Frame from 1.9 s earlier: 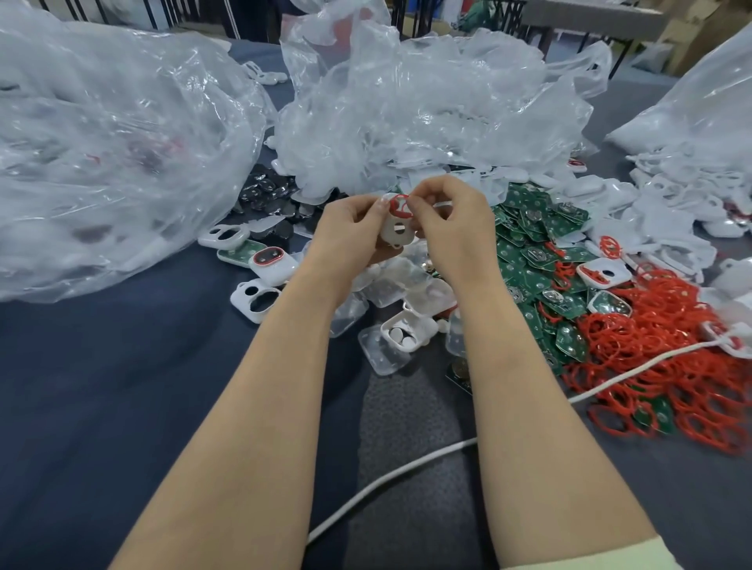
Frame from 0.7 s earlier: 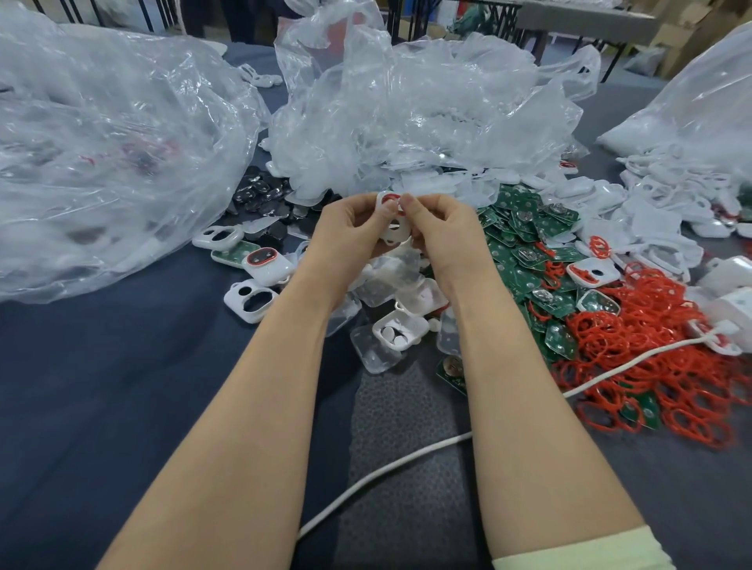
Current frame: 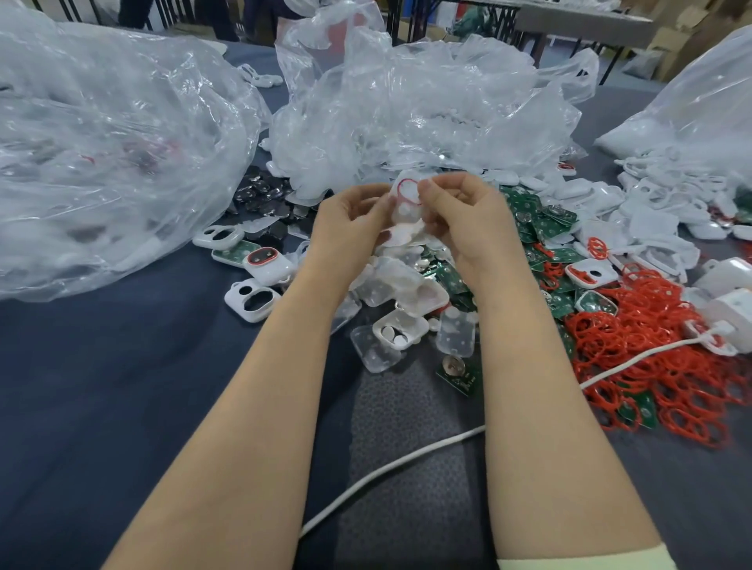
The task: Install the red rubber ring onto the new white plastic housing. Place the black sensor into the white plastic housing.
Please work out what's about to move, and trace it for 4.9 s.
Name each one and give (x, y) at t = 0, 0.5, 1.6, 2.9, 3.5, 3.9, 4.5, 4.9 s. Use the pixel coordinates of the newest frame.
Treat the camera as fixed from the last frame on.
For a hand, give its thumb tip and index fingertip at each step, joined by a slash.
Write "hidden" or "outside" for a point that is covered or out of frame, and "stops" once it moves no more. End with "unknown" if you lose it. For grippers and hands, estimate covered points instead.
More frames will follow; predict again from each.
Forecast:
white plastic housing: (407, 197) (328, 174) (283, 168) (392, 214) (403, 216) (401, 216) (404, 200) (381, 199)
red rubber ring: (409, 190) (335, 185) (274, 160) (395, 209) hidden hidden hidden (389, 206)
black oval sensor: hidden (350, 257) (350, 257) (425, 207) (402, 210) (400, 210) (399, 201) (389, 206)
left hand: (391, 193)/(394, 193) (325, 172)/(333, 176) (280, 165)/(280, 168) (381, 211)/(383, 200) (395, 208)/(392, 204) (396, 206)/(391, 209) (378, 186)/(394, 201) (382, 205)/(364, 191)
right hand: (418, 183)/(421, 185) (378, 193)/(367, 184) (370, 227)/(365, 222) (426, 215)/(426, 202) (414, 204)/(416, 203) (407, 205)/(422, 202) (412, 196)/(411, 194) (415, 210)/(414, 190)

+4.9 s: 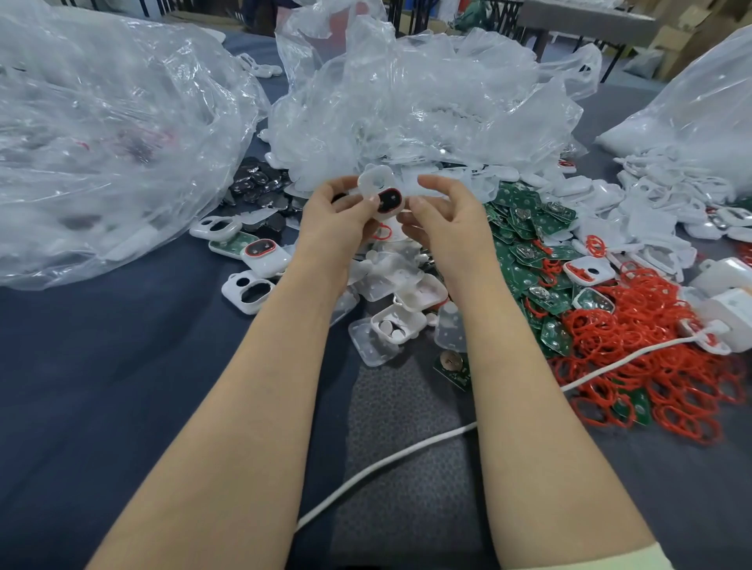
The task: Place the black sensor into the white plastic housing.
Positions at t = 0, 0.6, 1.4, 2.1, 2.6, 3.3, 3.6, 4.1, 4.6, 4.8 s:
white plastic housing: (381, 193) (410, 213) (413, 207) (428, 193) (398, 197) (381, 197) (387, 202) (385, 202) (381, 201) (383, 208)
red rubber ring: (389, 200) (413, 207) (415, 194) hidden hidden hidden hidden hidden hidden hidden
black oval sensor: (389, 200) (413, 207) (415, 194) (426, 204) (403, 210) (384, 209) (388, 214) (379, 213) (370, 199) (373, 202)
left hand: (382, 199)/(363, 184) (402, 207)/(400, 196) (409, 209)/(407, 193) (417, 192)/(417, 192) (397, 200)/(381, 183) (373, 203)/(380, 193) (379, 210)/(386, 201) (376, 205)/(363, 196) (359, 193)/(354, 179) (364, 197)/(368, 192)
right hand: (414, 204)/(414, 184) (423, 198)/(419, 196) (431, 190)/(423, 185) (441, 173)/(427, 198) (414, 209)/(426, 193) (418, 256)/(419, 255) (415, 252)/(412, 244) (410, 256)/(416, 242) (415, 259)/(414, 253) (410, 256)/(411, 247)

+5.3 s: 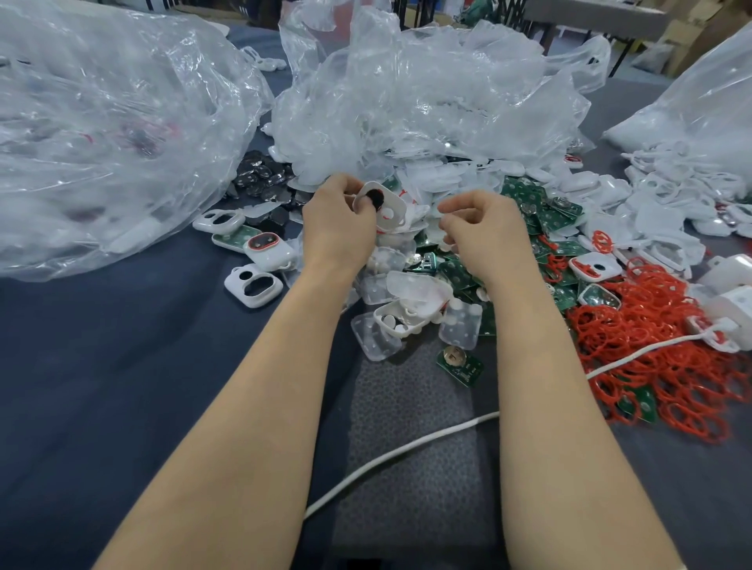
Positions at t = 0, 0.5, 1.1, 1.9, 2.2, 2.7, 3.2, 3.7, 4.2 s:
white plastic housing: (383, 207) (367, 192) (384, 198) (385, 189) (387, 188) (391, 199) (393, 195) (398, 199) (390, 208)
black oval sensor: (374, 199) (358, 184) (377, 189) (378, 181) (380, 178) (385, 191) (392, 185) (393, 188) (390, 198)
small white button: hidden hidden (414, 204) (419, 191) (418, 187) (435, 189) (403, 203) (448, 186) (397, 211)
left hand: (364, 189)/(367, 187) (352, 180)/(354, 178) (363, 182)/(371, 177) (365, 173)/(369, 171) (367, 172)/(371, 170) (373, 181)/(373, 181) (379, 181)/(381, 179) (379, 183)/(386, 177) (381, 187)/(381, 186)
right hand: (441, 218)/(435, 212) (365, 272)/(365, 262) (415, 204)/(409, 201) (418, 197)/(420, 188) (418, 190)/(421, 186) (434, 189)/(437, 187) (407, 198)/(405, 198) (451, 191)/(454, 183) (399, 211)/(397, 203)

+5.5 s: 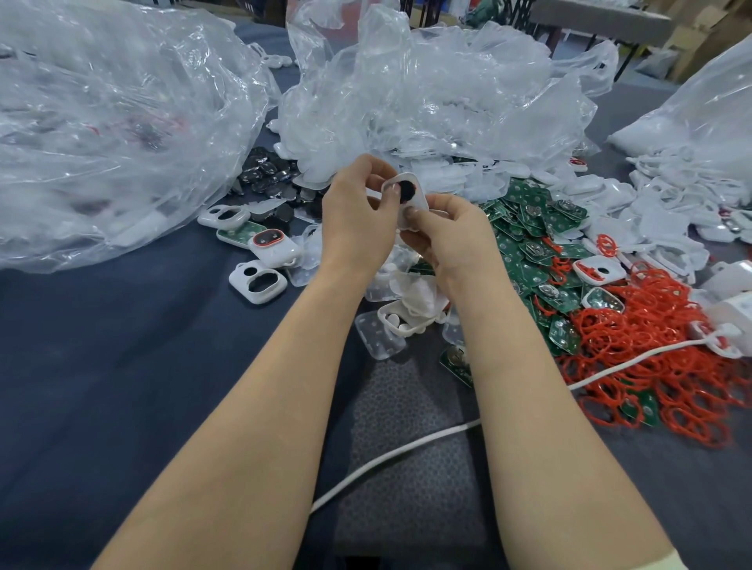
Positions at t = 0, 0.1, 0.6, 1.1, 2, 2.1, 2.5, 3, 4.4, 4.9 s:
white plastic housing: (407, 201) (406, 204) (405, 211) (416, 206) (413, 208) (412, 208) (412, 208) (407, 203) (382, 194) (410, 201)
black oval sensor: (405, 190) (405, 194) (407, 201) (416, 196) (412, 200) (411, 200) (411, 200) (406, 195) (380, 187) (409, 195)
transparent plastic cover: (416, 289) (416, 289) (416, 289) (416, 289) (416, 289) (416, 289) (416, 289) (416, 289) (418, 290) (425, 189)
left hand: (391, 180)/(395, 177) (394, 183)/(397, 179) (392, 186)/(401, 183) (409, 197)/(407, 198) (410, 208)/(409, 207) (410, 211)/(410, 208) (407, 217)/(407, 205) (408, 218)/(403, 207) (379, 202)/(376, 181) (403, 213)/(402, 188)
right hand: (404, 213)/(408, 203) (404, 216)/(410, 208) (409, 221)/(411, 217) (414, 215)/(425, 213) (416, 213)/(421, 209) (416, 213)/(421, 209) (417, 206)/(419, 207) (414, 214)/(412, 210) (404, 279)/(411, 277) (430, 191)/(433, 189)

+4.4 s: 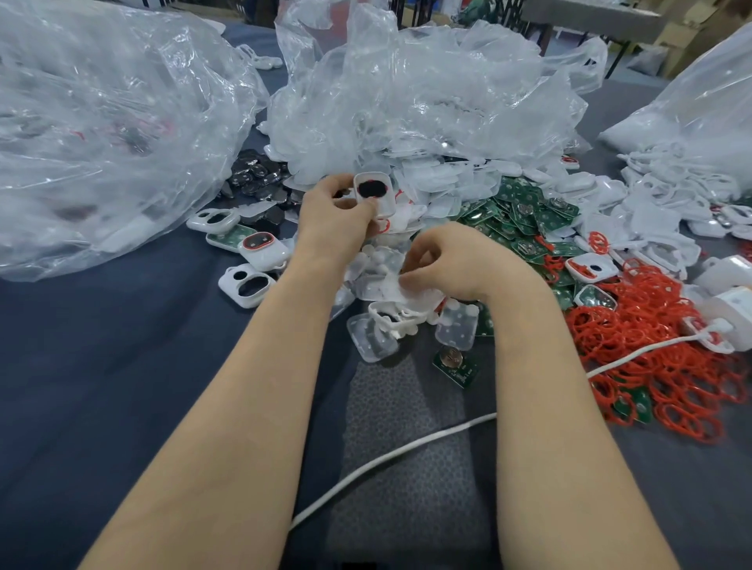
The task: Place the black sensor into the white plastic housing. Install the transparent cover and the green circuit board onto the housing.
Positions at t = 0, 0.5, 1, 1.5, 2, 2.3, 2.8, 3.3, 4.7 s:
white plastic housing: (374, 195) (401, 202) (412, 209) (413, 209) (406, 211) (386, 206) (389, 210) (388, 215) (407, 230)
black oval sensor: (371, 188) (400, 196) (412, 199) (412, 201) (404, 202) (383, 198) hidden hidden hidden
transparent plastic cover: (411, 291) (416, 189) (415, 206) (413, 208) (405, 209) (385, 206) (388, 209) (387, 214) hidden
green circuit board: hidden hidden hidden hidden hidden (430, 262) (433, 246) hidden (409, 226)
left hand: (370, 203)/(367, 182) (395, 214)/(393, 189) (416, 205)/(404, 187) (403, 207)/(407, 194) (405, 209)/(400, 194) (382, 205)/(377, 194) (379, 196)/(382, 191) (387, 209)/(383, 197) (380, 182)/(403, 211)
right hand: (397, 281)/(404, 278) (422, 192)/(424, 189) (421, 193)/(435, 182) (425, 195)/(430, 187) (413, 197)/(419, 197) (447, 236)/(441, 239) (425, 250)/(433, 243) (434, 230)/(442, 239) (412, 207)/(409, 204)

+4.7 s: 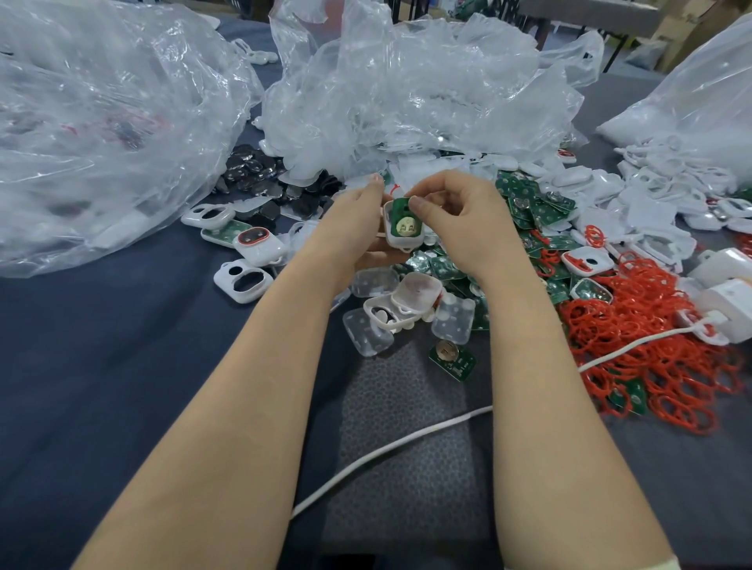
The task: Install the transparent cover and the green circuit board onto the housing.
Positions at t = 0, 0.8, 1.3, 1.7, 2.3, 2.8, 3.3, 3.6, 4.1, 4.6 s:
white plastic housing: (403, 224) (403, 225) (401, 225) (402, 223) (401, 212) (397, 204) (392, 200) (395, 203) (392, 201) (400, 203)
green circuit board: (404, 220) (403, 222) (401, 221) (401, 219) (400, 211) (395, 201) (391, 197) (394, 199) (390, 196) (399, 199)
left hand: (375, 176)/(398, 205) (378, 178)/(401, 207) (375, 176)/(402, 206) (384, 177)/(401, 205) (402, 214)/(407, 192) (396, 208)/(396, 183) (394, 204)/(393, 179) (391, 207)/(393, 181) (390, 207)/(392, 181) (398, 210)/(402, 185)
right hand: (407, 201)/(405, 198) (404, 200)/(399, 200) (407, 200)/(398, 198) (402, 202)/(395, 192) (406, 203)/(408, 196) (397, 202)/(403, 202) (395, 209)/(394, 195) (393, 211)/(397, 198) (393, 212)/(394, 194) (410, 190)/(411, 186)

